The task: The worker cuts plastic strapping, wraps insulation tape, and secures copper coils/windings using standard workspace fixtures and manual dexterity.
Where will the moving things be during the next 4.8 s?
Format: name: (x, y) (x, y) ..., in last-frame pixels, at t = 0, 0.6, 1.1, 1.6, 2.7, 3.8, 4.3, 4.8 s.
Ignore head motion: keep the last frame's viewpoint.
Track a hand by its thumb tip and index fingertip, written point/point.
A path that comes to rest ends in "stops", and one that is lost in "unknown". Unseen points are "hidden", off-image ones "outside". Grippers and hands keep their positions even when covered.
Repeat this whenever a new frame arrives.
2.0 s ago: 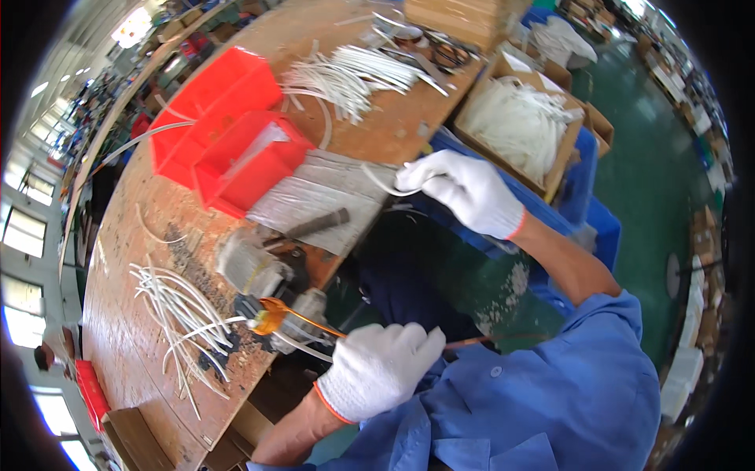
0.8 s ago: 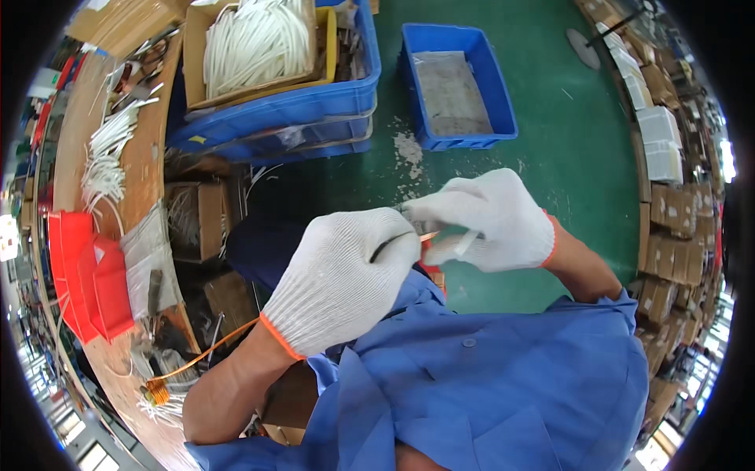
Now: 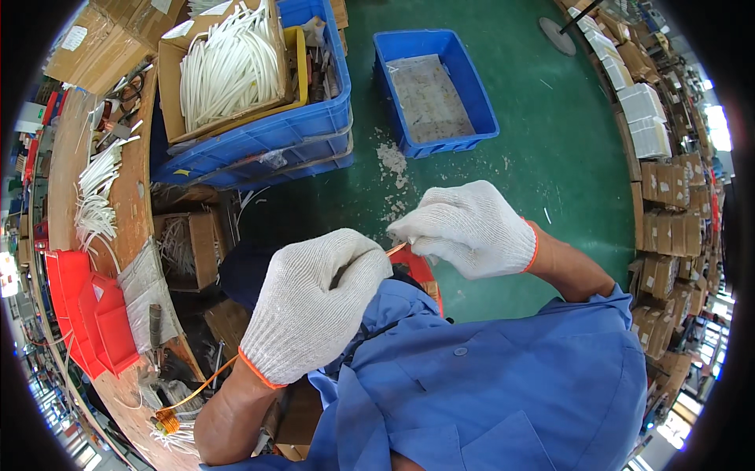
white insulation sleeve: (415, 240) hidden hidden (481, 170) hidden hidden hidden (161, 416)
left hand: (378, 260)/(376, 261) (378, 262)/(377, 261) (382, 266)/(378, 266) (384, 262)/(379, 263) (401, 283)/(365, 225) (218, 391)/(216, 384) (180, 413)/(159, 397) (180, 410)/(161, 394)
right hand: (418, 251)/(400, 234) (410, 256)/(385, 242) (410, 258)/(391, 239) (415, 256)/(390, 239) (408, 254)/(382, 249) (243, 362)/(239, 356) (226, 387)/(230, 383) (176, 410)/(193, 412)

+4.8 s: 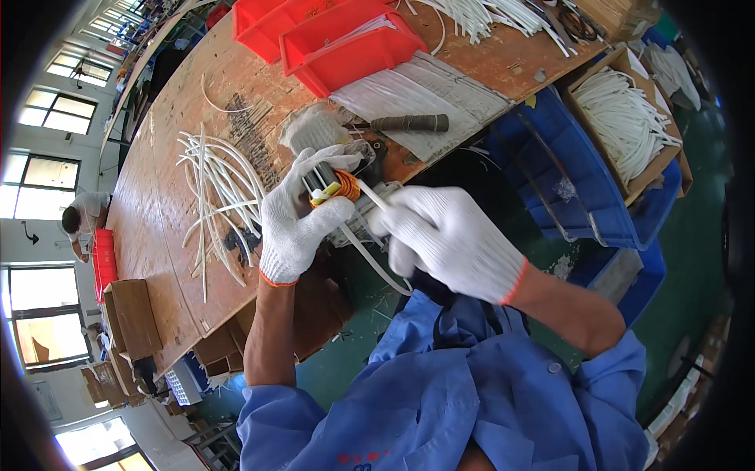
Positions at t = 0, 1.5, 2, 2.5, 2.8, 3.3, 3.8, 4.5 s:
white insulation sleeve: (375, 198) hidden (424, 185) stops
translucent plastic strip: hidden (366, 232) (372, 240) (377, 249) (381, 254) (352, 209) (339, 195) (371, 217)
left hand: (353, 206)/(342, 160) (338, 217)/(317, 152) (345, 216)/(322, 154) (348, 214)/(325, 151) (349, 215)/(326, 149) (348, 216)/(327, 151) (346, 220)/(325, 150) (348, 213)/(323, 151)
right hand: (387, 216)/(384, 238) (403, 177)/(388, 165) (380, 237)/(385, 237) (392, 239)/(401, 237) (383, 254)/(371, 250) (358, 238)/(362, 250) (331, 214)/(341, 194) (340, 230)/(338, 243)

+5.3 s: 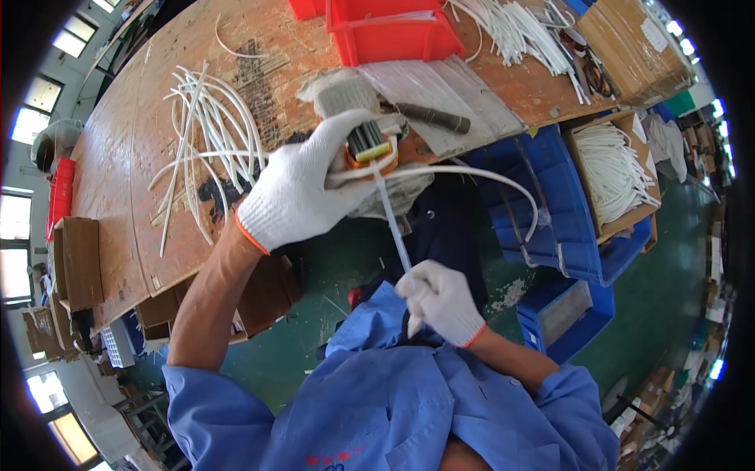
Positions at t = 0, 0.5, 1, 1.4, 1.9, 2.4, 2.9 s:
copper coil on dark core: (370, 146) (361, 130) (321, 167) (380, 315) (455, 225) (461, 251) (482, 291)
white insulation sleeve: (478, 172) (478, 172) (554, 211) (518, 239) (478, 268) hidden hidden
translucent plastic strip: (392, 218) (376, 209) (337, 270) hidden hidden hidden hidden
metal vise handle: hidden (410, 215) (411, 228) (412, 256) hidden hidden hidden
left hand: (361, 185)/(360, 118) (395, 150)/(337, 142) (361, 180)/(316, 157) (408, 355)/(349, 253) (475, 272)/(433, 193) (474, 299)/(446, 224) (497, 336)/(483, 238)
right hand: (410, 279)/(405, 287) (421, 218)/(424, 215) (392, 326)/(422, 214) (384, 381)/(366, 297) (478, 303)/(465, 285) (455, 289)/(442, 251) (454, 318)/(456, 272)

